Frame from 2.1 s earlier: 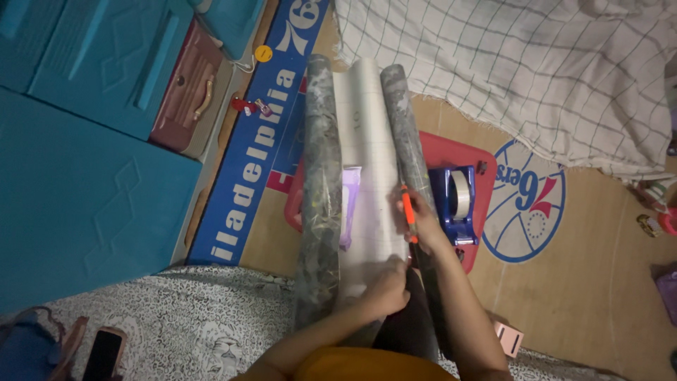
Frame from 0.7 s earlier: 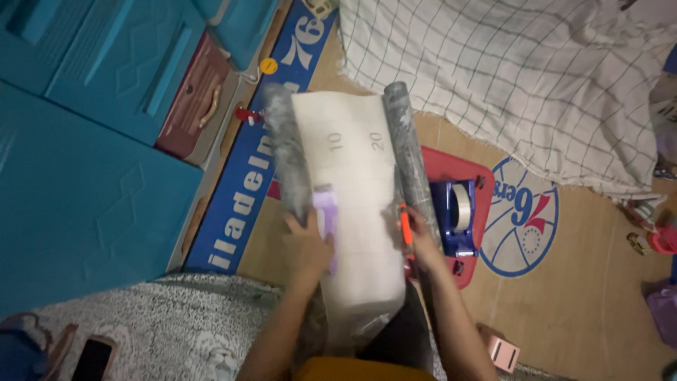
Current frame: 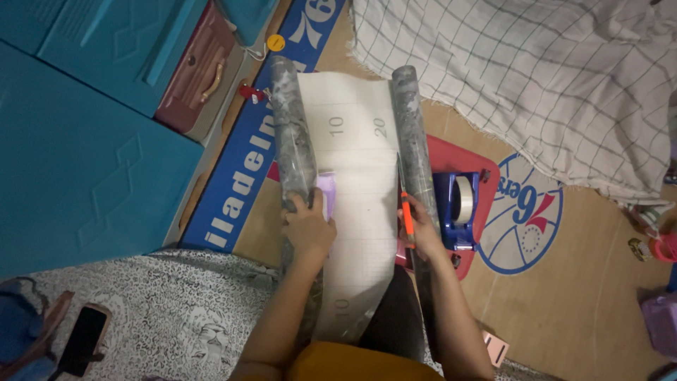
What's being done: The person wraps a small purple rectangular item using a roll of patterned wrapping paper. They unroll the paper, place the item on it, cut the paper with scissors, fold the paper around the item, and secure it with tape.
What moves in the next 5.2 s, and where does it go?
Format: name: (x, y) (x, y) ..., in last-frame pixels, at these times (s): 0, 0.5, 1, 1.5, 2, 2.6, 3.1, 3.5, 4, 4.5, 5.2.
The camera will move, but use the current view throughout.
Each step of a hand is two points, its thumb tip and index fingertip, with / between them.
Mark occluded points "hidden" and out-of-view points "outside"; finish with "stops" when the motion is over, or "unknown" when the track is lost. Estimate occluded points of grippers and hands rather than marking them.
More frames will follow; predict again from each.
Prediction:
orange-handled scissors: (406, 207) (396, 201) (395, 201) (397, 196) (400, 198) (404, 198) (400, 186) (400, 178) (402, 168) (399, 161) (391, 144)
gray marbled wrapping paper sheet with white backing: (344, 201) (341, 202) (340, 205) (341, 203) (347, 203) (340, 197) (334, 197) (335, 196) (334, 196) (333, 199) (328, 198)
left hand: (331, 221)/(315, 189) (330, 221)/(317, 191) (328, 217)/(319, 189) (332, 212)/(316, 182) (342, 192)/(321, 168) (384, 165)/(379, 138) (381, 174)/(378, 146) stops
right hand: (400, 213)/(404, 196) (391, 207)/(398, 193) (385, 207)/(399, 189) (390, 204)/(398, 188) (396, 200)/(398, 186) (400, 206)/(404, 190) (391, 194)/(397, 177) (392, 181)/(396, 168) (395, 173)/(399, 161) (394, 167)/(398, 155) (387, 150)/(390, 140)

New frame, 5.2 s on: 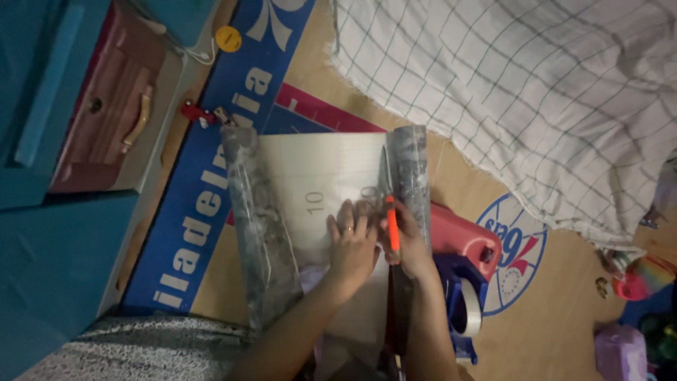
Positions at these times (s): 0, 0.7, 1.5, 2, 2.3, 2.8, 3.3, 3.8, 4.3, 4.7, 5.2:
orange-handled scissors: (390, 210) (382, 199) (385, 223) (385, 203) (366, 200) stops
gray marbled wrapping paper roll: (419, 224) (419, 224) (419, 224) (419, 224) (406, 218) (387, 197) (388, 202) (251, 239) (213, 264) (234, 265) (227, 258)
gray marbled wrapping paper sheet with white backing: (312, 246) (311, 252) (317, 247) (315, 230) (342, 241) stops
left hand: (376, 248)/(376, 215) (377, 244)/(369, 210) (379, 228)/(374, 207) (387, 247)/(381, 221) (405, 304)/(402, 274) (407, 297)/(393, 273) (393, 374)/(371, 330) outside outside outside/(167, 358) (188, 368)/(169, 350)
right hand: (386, 223)/(390, 201) (377, 210)/(384, 191) (385, 236)/(401, 217) (394, 258)/(394, 247) (422, 305)/(433, 288) (401, 318)/(428, 300) outside/(417, 367) outside outside (197, 373)/(211, 347) outside/(200, 345)

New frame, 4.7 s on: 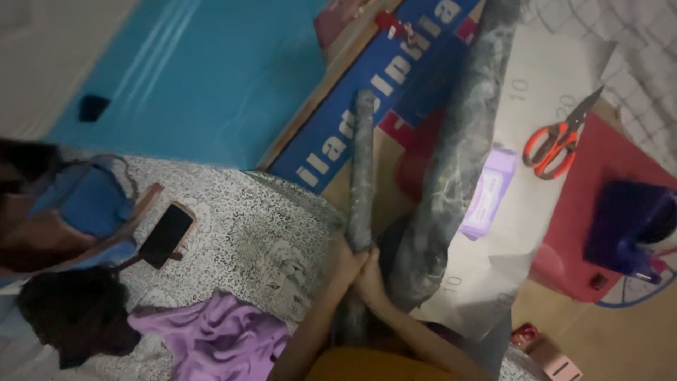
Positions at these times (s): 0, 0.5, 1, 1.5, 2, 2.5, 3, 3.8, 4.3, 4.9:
orange-handled scissors: (560, 138) (560, 138) (560, 138) (560, 138) (560, 138) (549, 138) (559, 168) (569, 166) stops
gray marbled wrapping paper roll: (362, 196) (357, 186) (350, 175) (367, 162) (381, 163) stops
gray marbled wrapping paper sheet with white backing: (489, 185) (489, 185) (489, 185) (489, 185) (453, 174) (445, 169) (447, 171) (441, 167) (458, 173) (463, 173)
small purple rectangular pack: (488, 193) (488, 193) (488, 193) (488, 193) (488, 193) (488, 193) (488, 193) (489, 169) (507, 177) hidden
left hand: (368, 250)/(346, 227) (360, 241)/(340, 225) (338, 228)/(330, 226) (397, 198)/(392, 173) (491, 185)/(465, 140) (492, 188)/(471, 139) (489, 178)/(471, 133) (491, 180)/(473, 133) (500, 191)/(487, 150) (500, 177)/(498, 173)
right hand: (351, 257)/(365, 240) (342, 256)/(362, 233) (335, 254)/(350, 221) (391, 246)/(401, 205) (548, 167)/(555, 149) (516, 161)/(525, 159) (539, 199)/(545, 204) (489, 225)/(495, 209) (472, 229)/(506, 192) (471, 226)/(481, 198)

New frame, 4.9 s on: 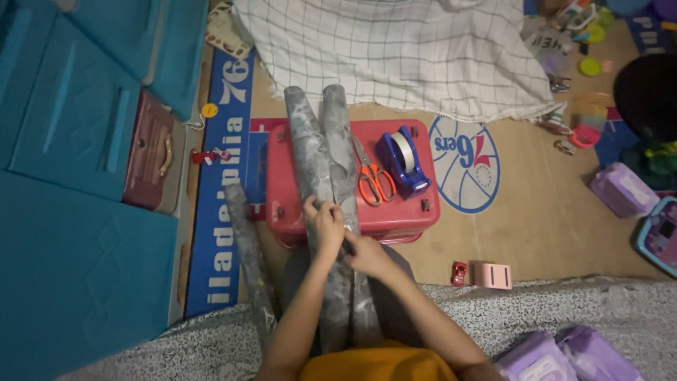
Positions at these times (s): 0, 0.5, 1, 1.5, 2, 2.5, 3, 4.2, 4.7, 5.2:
gray marbled wrapping paper sheet with white backing: (336, 210) (334, 200) (334, 194) (340, 190) (340, 194) (342, 193) (343, 201) (346, 190) stops
left hand: (337, 209)/(334, 207) (339, 209)/(335, 208) (342, 194)/(335, 195) (351, 196)/(344, 180) (361, 198)/(329, 170) (360, 193)/(329, 170) (314, 184)/(303, 188) (362, 186)/(359, 181) (360, 181)/(358, 169) (362, 179)/(355, 166)
right hand: (346, 256)/(339, 230) (338, 248)/(352, 201) (343, 233)/(346, 190) (362, 217)/(356, 182) (363, 205)/(360, 187) (363, 205)/(357, 184) (369, 210)/(364, 185) (366, 246)/(367, 226) (386, 267)/(386, 260) (376, 221)/(384, 218)

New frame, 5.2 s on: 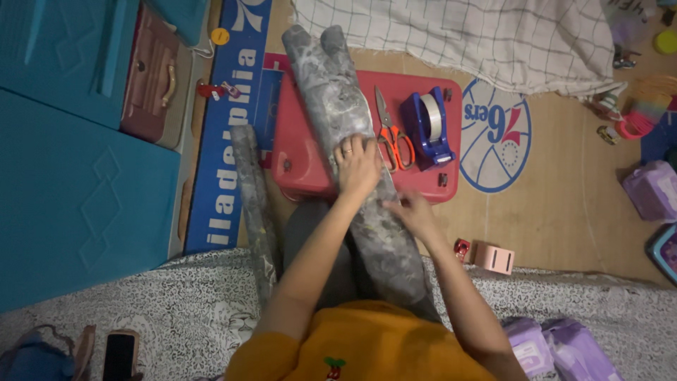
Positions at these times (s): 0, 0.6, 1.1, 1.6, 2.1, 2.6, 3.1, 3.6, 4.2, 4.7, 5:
gray marbled wrapping paper sheet with white backing: (358, 167) (364, 161) (364, 169) (359, 168) (352, 167) (347, 164) (343, 164) stops
left hand: (378, 156)/(372, 141) (369, 151)/(357, 131) (374, 154)/(360, 132) (378, 157)/(361, 134) (376, 157)/(354, 135) (373, 156)/(350, 130) stops
right hand: (387, 204)/(397, 201) (386, 167)/(394, 174) (388, 169)/(395, 175) (384, 174)/(391, 175) (396, 179)/(398, 175) (417, 146)/(425, 143) (426, 147)/(428, 151) (430, 162)/(430, 166) (428, 162)/(431, 166) (417, 175)/(413, 174) (385, 165)/(383, 149)

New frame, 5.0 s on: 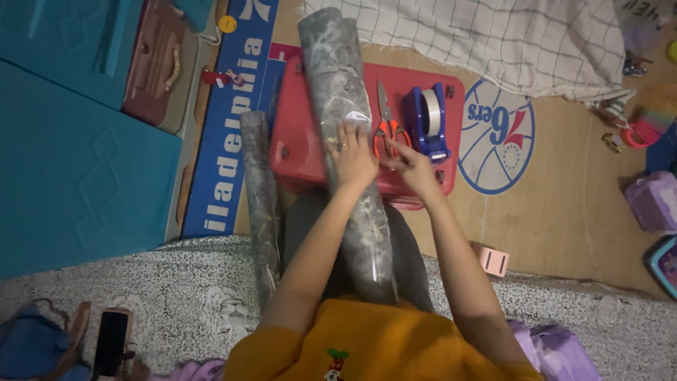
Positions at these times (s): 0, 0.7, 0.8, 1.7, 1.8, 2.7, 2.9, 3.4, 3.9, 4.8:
gray marbled wrapping paper sheet with white backing: (350, 155) (349, 151) (349, 150) (362, 152) (360, 152) (356, 144) (355, 142) (342, 141) (354, 149) (349, 165)
small purple rectangular pack: hidden hidden hidden (352, 138) (352, 144) hidden hidden hidden (376, 145) (353, 163)
left hand: (374, 156)/(359, 125) (376, 153)/(354, 125) (375, 152)/(353, 126) (340, 135)/(339, 136) (334, 132)/(334, 134) (365, 134)/(368, 125) (376, 132)/(367, 120) (365, 132)/(362, 113) (357, 147)/(355, 140) (313, 169)/(310, 141)
right hand: (393, 162)/(390, 146) (378, 157)/(397, 128) (374, 158)/(398, 128) (358, 154)/(397, 121) (360, 154)/(399, 121) (380, 151)/(410, 123) (377, 160)/(410, 143) (384, 164)/(413, 131) (396, 156)/(419, 117) (371, 165)/(380, 144)

